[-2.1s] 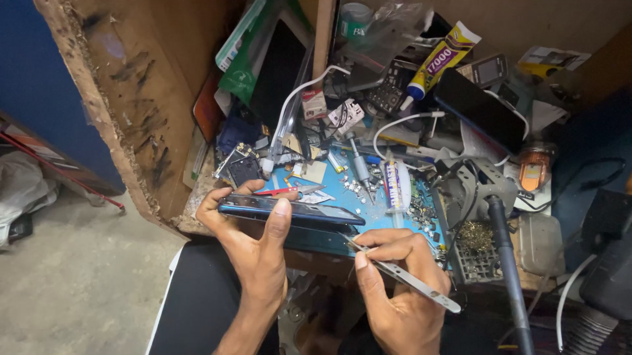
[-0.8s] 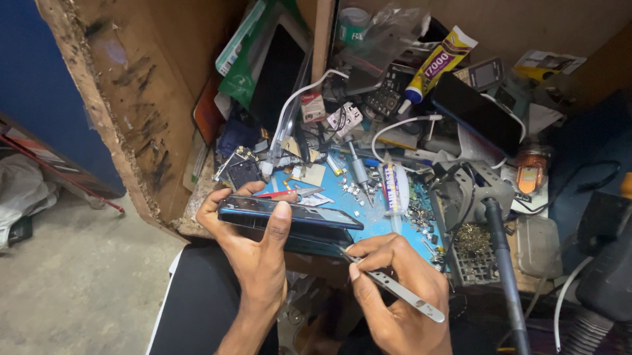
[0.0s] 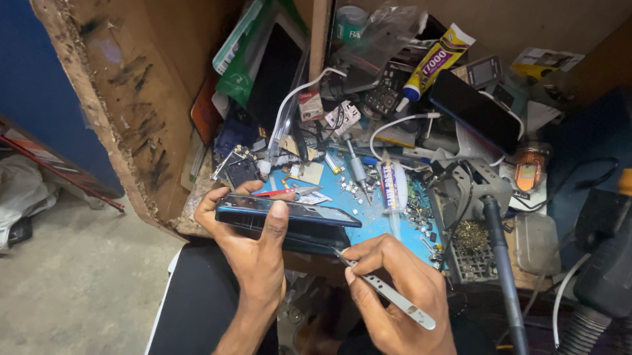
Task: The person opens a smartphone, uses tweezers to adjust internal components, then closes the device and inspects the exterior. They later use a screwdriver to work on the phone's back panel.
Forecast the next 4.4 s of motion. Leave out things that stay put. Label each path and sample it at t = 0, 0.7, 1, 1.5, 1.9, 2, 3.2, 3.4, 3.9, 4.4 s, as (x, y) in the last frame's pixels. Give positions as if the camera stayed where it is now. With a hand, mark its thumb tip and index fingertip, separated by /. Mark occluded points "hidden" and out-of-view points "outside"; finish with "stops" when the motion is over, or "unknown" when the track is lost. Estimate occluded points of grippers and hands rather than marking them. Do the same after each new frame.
blue smartphone with loose back cover: (288, 219) (287, 219) (286, 218) (283, 217) (272, 217) (270, 217) (320, 242) (327, 236) (321, 236) (319, 235)
metal tweezers: (385, 290) (376, 298) (375, 300) (408, 277) (424, 269) (435, 273) hidden hidden hidden hidden
left hand: (280, 206)/(230, 189) (278, 203)/(230, 189) (279, 204)/(230, 187) (267, 202)/(224, 188) (241, 200)/(217, 188) (237, 204)/(216, 192) (287, 205)/(298, 170) (269, 208)/(296, 166) (224, 215)/(280, 152) (207, 216)/(273, 151)
right hand: (354, 274)/(361, 272) (348, 286)/(357, 281) (347, 287)/(355, 282) (364, 259)/(375, 259) (384, 256)/(395, 251) (396, 257)/(405, 249) (371, 258)/(335, 234) (403, 247)/(355, 244) (413, 238)/(346, 247) (413, 237)/(349, 244)

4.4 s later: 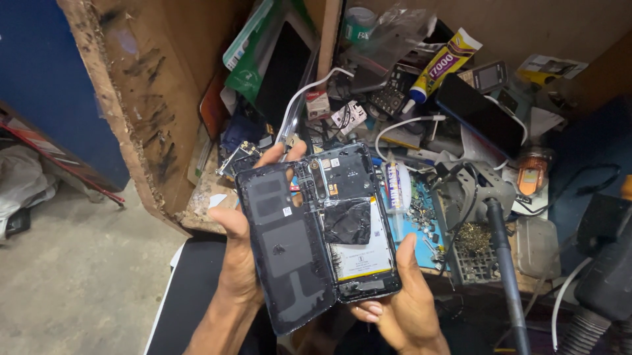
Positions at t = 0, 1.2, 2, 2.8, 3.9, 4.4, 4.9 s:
blue smartphone with loose back cover: (322, 233) (321, 231) (323, 231) (348, 213) (342, 216) stops
left hand: (215, 210)/(279, 148) (220, 185)/(274, 153) (226, 185)/(268, 160) (266, 206)/(313, 194) (335, 238)/(288, 180) (328, 239)/(291, 182) (259, 196)/(299, 180)
right hand: (415, 238)/(351, 243) (407, 237)/(346, 238) (410, 238)/(347, 237) (429, 239)/(361, 226) (425, 241)/(358, 232) stops

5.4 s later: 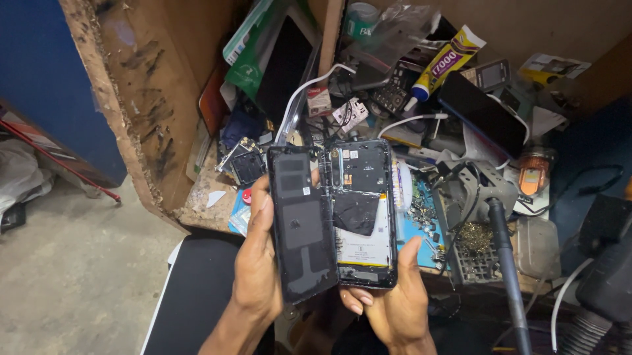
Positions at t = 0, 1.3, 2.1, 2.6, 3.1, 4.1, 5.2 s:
blue smartphone with loose back cover: (334, 217) (318, 234) (288, 228) (285, 227) (292, 229) (312, 243) (320, 248)
metal tweezers: hidden hidden (410, 240) (405, 245) (397, 236) (383, 230) (419, 212)
left hand: (265, 197)/(291, 174) (268, 216)/(298, 190) (238, 224)/(274, 201) (239, 218)/(273, 207) (248, 222)/(279, 203) (274, 229)/(311, 211) (282, 228)/(321, 215)
right hand: (421, 240)/(351, 234) (410, 237)/(343, 237) (399, 241)/(375, 239) (416, 242)/(402, 230) (422, 235)/(403, 226) (411, 235)/(392, 226) (451, 237)/(430, 211)

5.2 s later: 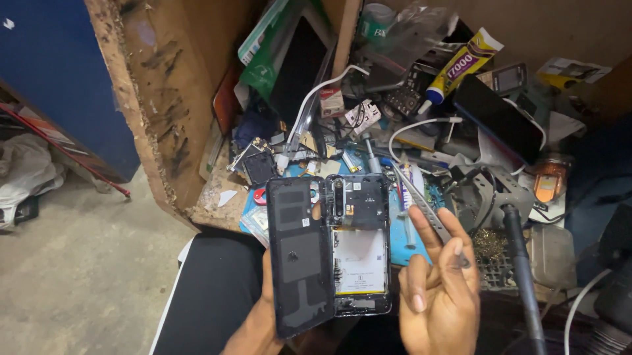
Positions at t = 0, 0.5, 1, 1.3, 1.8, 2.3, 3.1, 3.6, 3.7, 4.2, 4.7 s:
blue smartphone with loose back cover: (329, 249) (304, 232) (323, 246) (318, 243) (322, 245) (328, 250) (329, 249) (324, 247) (324, 248) (323, 246) (312, 237)
metal tweezers: (431, 217) (432, 262) (402, 232) (411, 240) (403, 230) (406, 226) (397, 230) (404, 231) (403, 231) (435, 233) (414, 251)
left hand: (291, 229)/(330, 217) (263, 220)/(305, 213) (290, 221)/(324, 214) (285, 221)/(313, 216) (287, 222)/(322, 213) (293, 225)/(331, 212) (292, 226)/(329, 217) (285, 227)/(321, 212) (281, 229)/(319, 214) (287, 226)/(332, 223) (275, 221)/(312, 213)
right hand: (463, 243)/(441, 216) (466, 260)/(438, 252) (426, 243)/(409, 232) (443, 249)/(421, 235) (423, 243)/(408, 228) (423, 241)/(409, 221) (417, 242)/(404, 227) (429, 245)/(413, 232) (429, 245)/(413, 231) (448, 241)/(441, 231) (437, 250)/(420, 244)

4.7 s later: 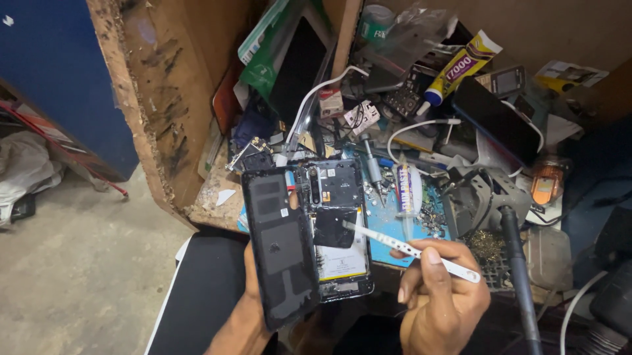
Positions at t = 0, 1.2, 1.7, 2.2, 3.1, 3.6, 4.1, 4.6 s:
metal tweezers: (412, 251) (392, 257) (382, 253) (401, 253) (387, 265) (399, 269) (394, 274) (400, 271)
left hand: (273, 221)/(310, 214) (261, 214)/(291, 202) (261, 211)/(291, 207) (263, 211)/(299, 202) (267, 207)/(299, 202) (275, 218)/(310, 203) (286, 223)/(319, 209) (282, 221)/(315, 206)
right hand: (434, 251)/(418, 245) (409, 259)/(397, 253) (397, 253)/(385, 249) (414, 250)/(403, 247) (391, 263)/(383, 261) (367, 255)/(375, 249) (361, 258)/(369, 258) (369, 258)/(374, 258)

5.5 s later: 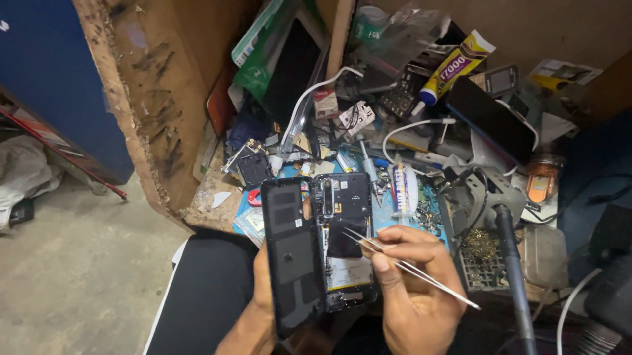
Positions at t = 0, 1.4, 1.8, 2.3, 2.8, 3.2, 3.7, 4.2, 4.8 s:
blue smartphone with loose back cover: (319, 250) (314, 247) (306, 240) (305, 238) (307, 239) (303, 237) (293, 229) (290, 227) (312, 243)
metal tweezers: (411, 268) (418, 263) (407, 264) (410, 271) (385, 273) (405, 271) (428, 261) stops
left hand: (282, 223)/(322, 208) (273, 222)/(316, 205) (266, 213)/(304, 200) (264, 215)/(301, 201) (263, 217)/(302, 205) (260, 214)/(297, 199) (248, 212)/(278, 201) (248, 210)/(278, 199) (269, 221)/(303, 208)
right hand: (377, 255)/(388, 250) (390, 243)/(398, 243) (379, 249)/(383, 248) (378, 254)/(385, 252) (354, 261)/(360, 259) (374, 258)/(382, 255) (398, 247)/(407, 243) (392, 250)/(401, 245) (399, 247)/(408, 240)

